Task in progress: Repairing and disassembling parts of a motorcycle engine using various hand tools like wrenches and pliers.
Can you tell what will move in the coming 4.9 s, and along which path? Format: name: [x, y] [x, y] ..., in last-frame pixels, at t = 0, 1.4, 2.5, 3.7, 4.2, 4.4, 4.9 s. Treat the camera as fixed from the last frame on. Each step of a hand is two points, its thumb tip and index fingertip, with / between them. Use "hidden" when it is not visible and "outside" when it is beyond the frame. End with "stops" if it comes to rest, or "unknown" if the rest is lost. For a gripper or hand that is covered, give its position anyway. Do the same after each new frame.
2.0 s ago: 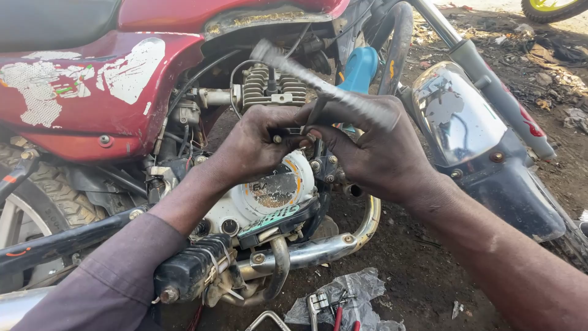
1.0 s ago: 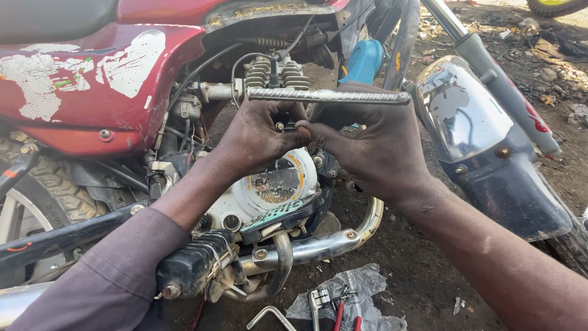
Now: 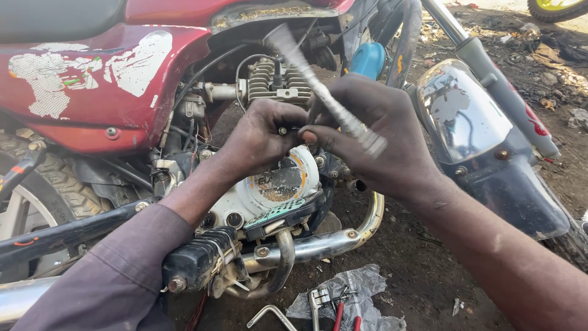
T-handle socket wrench with rebar handle: [324, 96] [349, 102] [309, 99] [370, 99] [362, 97] [368, 100] [364, 88]
small metal bolt: [282, 131] [281, 134] [284, 125] [297, 136] [294, 136] [295, 135] [297, 131]
left hand: [322, 135]/[295, 146] [319, 136]/[333, 122] [320, 142]/[308, 135] [330, 137]/[333, 135] [317, 136]/[340, 123] [339, 133]/[323, 137] [333, 132]/[325, 135]
right hand: [303, 132]/[313, 117] [317, 121]/[312, 129] [307, 125]/[309, 118] [323, 118]/[332, 95] [329, 125]/[314, 96] [324, 116]/[332, 106] [328, 120]/[319, 93]

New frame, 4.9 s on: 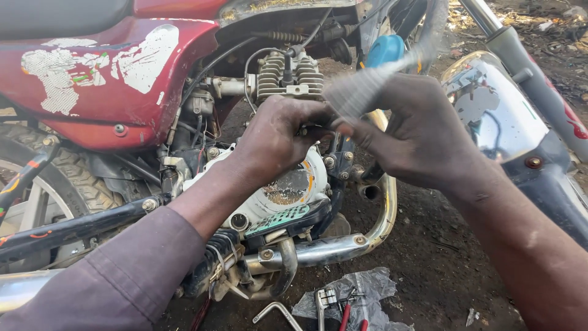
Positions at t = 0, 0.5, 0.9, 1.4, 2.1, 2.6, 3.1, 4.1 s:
T-handle socket wrench with rebar handle: [377, 87] [433, 114] [403, 57] [396, 54] [392, 57] [383, 58] [382, 57] [374, 73]
left hand: [342, 134]/[333, 137] [308, 124]/[312, 120] [319, 144]/[311, 124] [314, 135]/[313, 133] [325, 140]/[312, 125] [324, 140]/[309, 124] [323, 141]/[312, 135] [327, 145]/[317, 130]
right hand: [335, 123]/[326, 93] [372, 109]/[391, 136] [369, 81]/[387, 122] [367, 77]/[389, 116] [367, 76]/[388, 116] [362, 79]/[388, 116] [360, 77]/[390, 117] [359, 78]/[392, 120]

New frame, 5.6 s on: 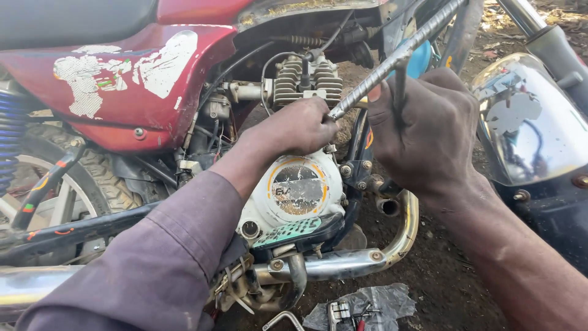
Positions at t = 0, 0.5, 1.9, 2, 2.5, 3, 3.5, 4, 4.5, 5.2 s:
T-handle socket wrench with rebar handle: [401, 63] [394, 63] outside [369, 28] [362, 107] [347, 139] [346, 138] [347, 137] [348, 140] [352, 137]
left hand: [336, 126]/[325, 128] [336, 148]/[328, 142] [311, 127]/[325, 137] [311, 123]/[324, 129] [321, 132]/[323, 134] [321, 133]/[325, 137] [324, 144]/[319, 153] [328, 148]/[315, 145] [338, 131]/[327, 139] [309, 124]/[302, 140]
right hand: [376, 87]/[401, 133] [372, 87]/[404, 130] outside/[357, 65] outside/[349, 22] [352, 123]/[348, 135] [336, 154]/[325, 144] [337, 157]/[324, 141] [338, 160]/[324, 147] [342, 163]/[330, 154] [347, 158]/[336, 145]

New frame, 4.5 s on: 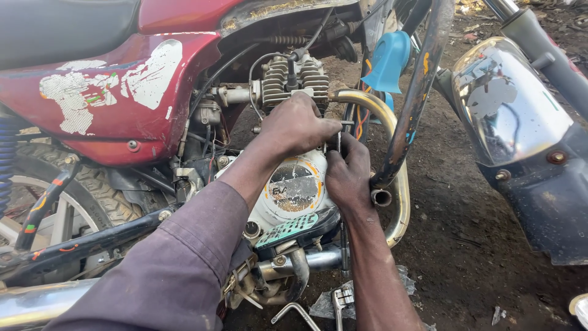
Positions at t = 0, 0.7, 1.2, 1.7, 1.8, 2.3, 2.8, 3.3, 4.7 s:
T-handle socket wrench with rebar handle: [340, 133] [344, 131] [338, 87] [401, 37] [380, 61] [377, 119] [402, 172] [374, 182] [319, 316]
left hand: [330, 127]/[321, 134] [302, 121]/[296, 137] [290, 119]/[291, 134] [304, 143]/[264, 154] [294, 154]/[269, 161] [305, 167]/[288, 173] [301, 181]/[265, 194] [277, 216]/[245, 218] [277, 215]/[251, 224]
right hand: [336, 156]/[324, 149] [341, 151]/[329, 139] [314, 94]/[289, 115] outside/[401, 72] [379, 16]/[386, 84] [374, 87]/[399, 138] [380, 144]/[424, 176] [344, 125]/[308, 173] [273, 282]/[328, 266]

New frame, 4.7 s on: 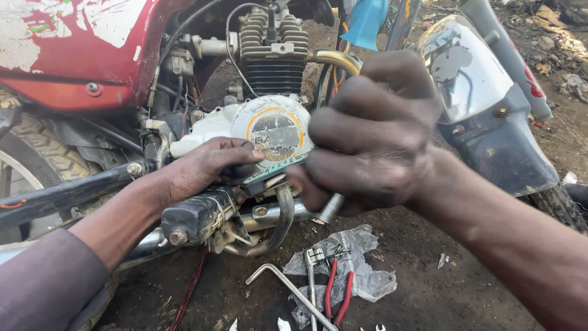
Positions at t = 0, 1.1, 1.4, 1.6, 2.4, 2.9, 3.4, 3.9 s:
T-handle socket wrench with rebar handle: [333, 204] [382, 114] [373, 102] [370, 106] [361, 112] [387, 189] [384, 130] [391, 144]
left hand: [265, 155]/[238, 166] [266, 150]/[239, 163] [263, 150]/[238, 164] [261, 151]/[238, 162] [266, 151]/[237, 163] [266, 148]/[236, 163] [355, 151]/[379, 118] [381, 148]/[384, 147]
right hand: [293, 168]/[336, 168] [379, 38]/[331, 122] [337, 52]/[339, 112] [386, 42]/[435, 79] [362, 154]/[332, 122] [347, 116]/[333, 152] [331, 67]/[321, 109] [374, 149]/[361, 128]

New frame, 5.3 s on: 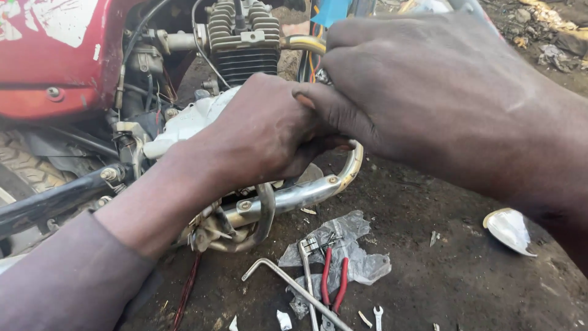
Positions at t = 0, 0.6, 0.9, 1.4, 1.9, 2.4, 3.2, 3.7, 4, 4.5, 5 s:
T-handle socket wrench with rebar handle: [323, 77] [316, 63] [322, 129] [351, 84] [282, 69] [350, 111] [343, 116] [359, 106] [353, 115] [342, 101] [359, 118]
left hand: [345, 140]/[325, 129] [321, 114]/[312, 116] [322, 130]/[307, 128] [323, 112]/[333, 100] [284, 129]/[273, 133] [315, 133]/[317, 143] [333, 138]/[347, 139] [340, 135]/[367, 116] [327, 128]/[318, 129] [340, 128]/[318, 140] [349, 132]/[318, 135]
right hand: [302, 97]/[370, 101] [317, 81]/[330, 95] [285, 129]/[294, 117] [395, 73]/[366, 56] [311, 92]/[321, 47] [363, 55]/[312, 88] [327, 117]/[340, 134] [346, 126]/[332, 111] [329, 125]/[351, 132] [324, 119]/[340, 106] [325, 148]/[349, 110]

